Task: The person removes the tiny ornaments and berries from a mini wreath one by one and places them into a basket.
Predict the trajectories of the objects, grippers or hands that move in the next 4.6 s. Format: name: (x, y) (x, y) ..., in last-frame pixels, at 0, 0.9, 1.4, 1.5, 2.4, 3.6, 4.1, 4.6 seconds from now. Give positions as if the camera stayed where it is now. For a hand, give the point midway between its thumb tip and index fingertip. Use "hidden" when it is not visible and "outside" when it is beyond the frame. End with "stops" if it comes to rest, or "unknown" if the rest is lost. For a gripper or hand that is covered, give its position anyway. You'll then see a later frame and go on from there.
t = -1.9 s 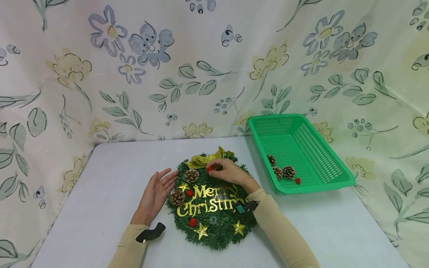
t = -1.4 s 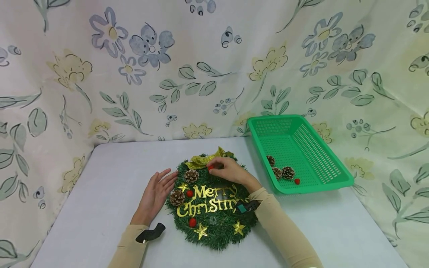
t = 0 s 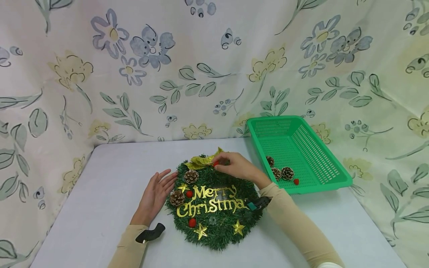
small red berry: (216, 163) (226, 156) (231, 152) (232, 151) (246, 143) (261, 140) (264, 141) (266, 142)
right hand: (213, 166) (222, 158) (227, 154) (228, 153) (243, 145) (259, 140) (263, 140) (264, 141)

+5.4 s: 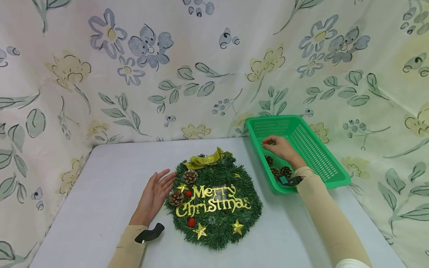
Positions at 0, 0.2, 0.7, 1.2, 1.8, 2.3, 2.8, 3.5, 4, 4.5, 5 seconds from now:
right hand: (263, 144) (262, 145) (262, 146) (262, 146) (261, 143) (257, 139) (247, 140) (236, 145) (228, 152) (222, 158) (216, 163)

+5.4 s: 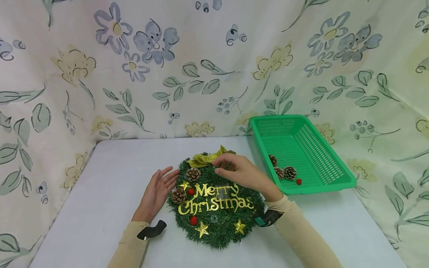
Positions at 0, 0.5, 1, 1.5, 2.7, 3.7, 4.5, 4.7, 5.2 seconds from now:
right hand: (213, 170) (203, 180) (198, 188) (193, 196) (189, 216) (191, 224) stops

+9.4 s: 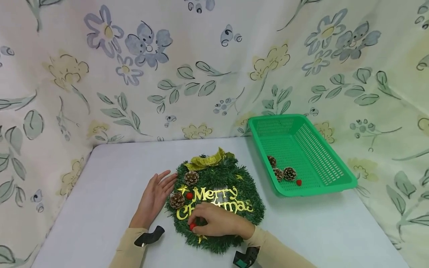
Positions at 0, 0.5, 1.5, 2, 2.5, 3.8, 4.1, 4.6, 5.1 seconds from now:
small red berry: (192, 226) (192, 225) (195, 216) (200, 211) (205, 203) (221, 180) (224, 175) (230, 166) (236, 157)
right hand: (189, 231) (189, 228) (192, 220) (196, 213) (202, 207) (219, 183) (222, 178) (228, 168) (235, 160)

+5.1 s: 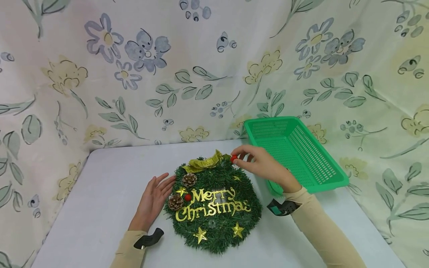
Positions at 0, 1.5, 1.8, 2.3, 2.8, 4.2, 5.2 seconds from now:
small red berry: (233, 158) (256, 142) (259, 140) (263, 139) (266, 139) (269, 144) (268, 151)
right hand: (232, 160) (254, 143) (258, 141) (262, 140) (265, 140) (268, 144) (270, 144)

